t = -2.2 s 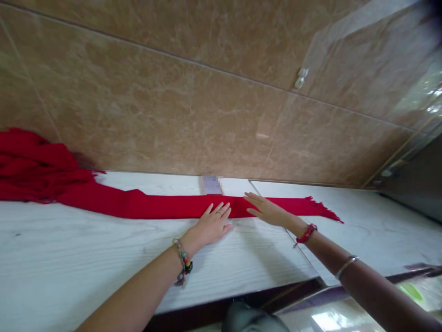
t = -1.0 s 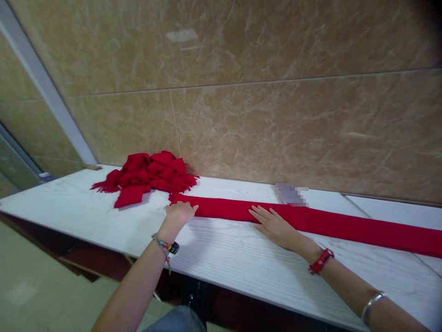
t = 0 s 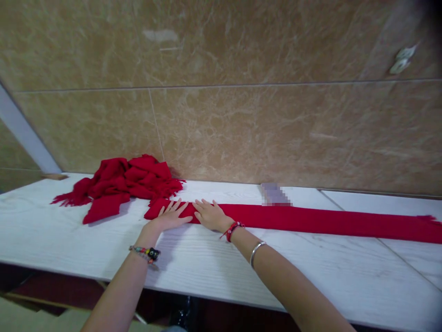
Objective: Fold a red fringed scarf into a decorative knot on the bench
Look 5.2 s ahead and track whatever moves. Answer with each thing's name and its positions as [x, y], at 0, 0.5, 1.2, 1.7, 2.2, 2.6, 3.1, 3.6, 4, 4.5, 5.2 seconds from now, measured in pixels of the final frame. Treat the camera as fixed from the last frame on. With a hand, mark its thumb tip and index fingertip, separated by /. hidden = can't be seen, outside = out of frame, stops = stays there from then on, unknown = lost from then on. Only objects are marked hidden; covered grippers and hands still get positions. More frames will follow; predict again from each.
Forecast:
long red fringed scarf: [273, 217] [278, 217] [282, 213] [288, 212] [285, 211] [282, 214] [284, 218] [269, 219] [259, 220] [243, 219] [252, 217]
left hand: [192, 217]/[186, 203] [208, 213]/[206, 201] [273, 218]/[264, 202] [291, 218]/[289, 202] [352, 231]/[345, 217] [352, 234]/[345, 218] [188, 215]/[191, 206] [146, 214]/[147, 216] [145, 223]/[152, 211] [146, 220]/[147, 218] [154, 214]/[148, 216]
right hand: [195, 213]/[193, 203] [227, 216]/[223, 204] [297, 220]/[290, 207] [393, 224]/[375, 216] [422, 227]/[402, 219] [396, 213]/[384, 200] [237, 224]/[230, 210] [207, 219]/[204, 207] [165, 221]/[161, 217] [154, 220]/[153, 218] [167, 212]/[167, 204]

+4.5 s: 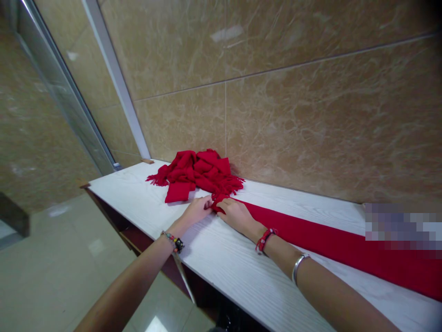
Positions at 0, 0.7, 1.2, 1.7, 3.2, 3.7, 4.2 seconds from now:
long red fringed scarf: [345, 249] [361, 251] [426, 272] [402, 259] [418, 254] outside outside
left hand: [210, 210]/[212, 209] [217, 206]/[211, 207] [219, 202]/[216, 202] [255, 212]/[250, 200] outside outside unknown
right hand: [219, 213]/[218, 210] [233, 208]/[231, 199] [272, 213]/[266, 200] outside unknown

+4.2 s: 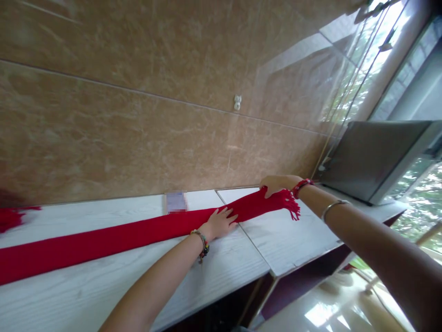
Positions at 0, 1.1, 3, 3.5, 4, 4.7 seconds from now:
long red fringed scarf: [176, 225] [152, 254] [141, 244] [134, 257] [142, 251] [143, 240]
left hand: [237, 224]/[238, 216] [156, 211]/[169, 234] unknown
right hand: [261, 192]/[262, 191] [169, 226]/[167, 221] [207, 224]/[211, 223] [211, 230]/[211, 230] [243, 212]/[249, 213] [235, 211]/[231, 202]

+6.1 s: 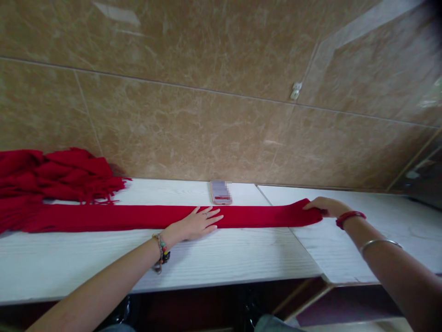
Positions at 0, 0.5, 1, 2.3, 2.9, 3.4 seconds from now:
long red fringed scarf: [176, 216] [177, 213] [194, 212] [195, 202] stops
left hand: [217, 228]/[224, 217] [220, 215]/[227, 210] [179, 208]/[182, 202] [214, 226]/[213, 222] [234, 226]/[238, 218] [249, 209]/[248, 200]

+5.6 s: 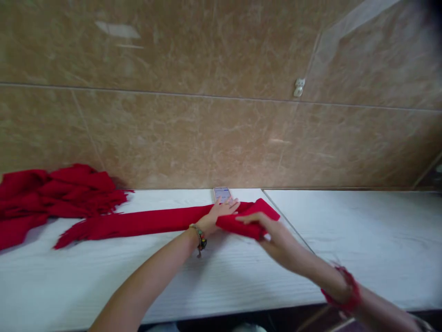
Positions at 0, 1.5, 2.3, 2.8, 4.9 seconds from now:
long red fringed scarf: [190, 219] [199, 218] [198, 216] [201, 216] [198, 218]
left hand: [237, 212]/[240, 204] [258, 231]/[258, 219] [254, 234]/[254, 221] [252, 231]/[252, 215] [184, 231]/[188, 218]
right hand: [255, 234]/[242, 223] [259, 201]/[259, 196] [257, 210]/[252, 202] [263, 213]/[257, 203] [262, 210]/[263, 207]

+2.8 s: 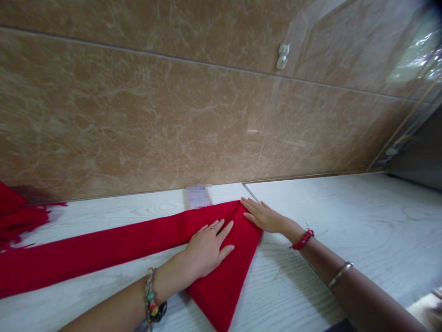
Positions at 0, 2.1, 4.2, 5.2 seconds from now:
long red fringed scarf: [166, 232] [161, 236] [146, 243] [163, 238]
left hand: [234, 246]/[232, 223] [135, 265]/[145, 240] unknown
right hand: [245, 216]/[238, 204] [244, 213]/[245, 208] [186, 253]/[180, 226] [110, 307]/[100, 280]

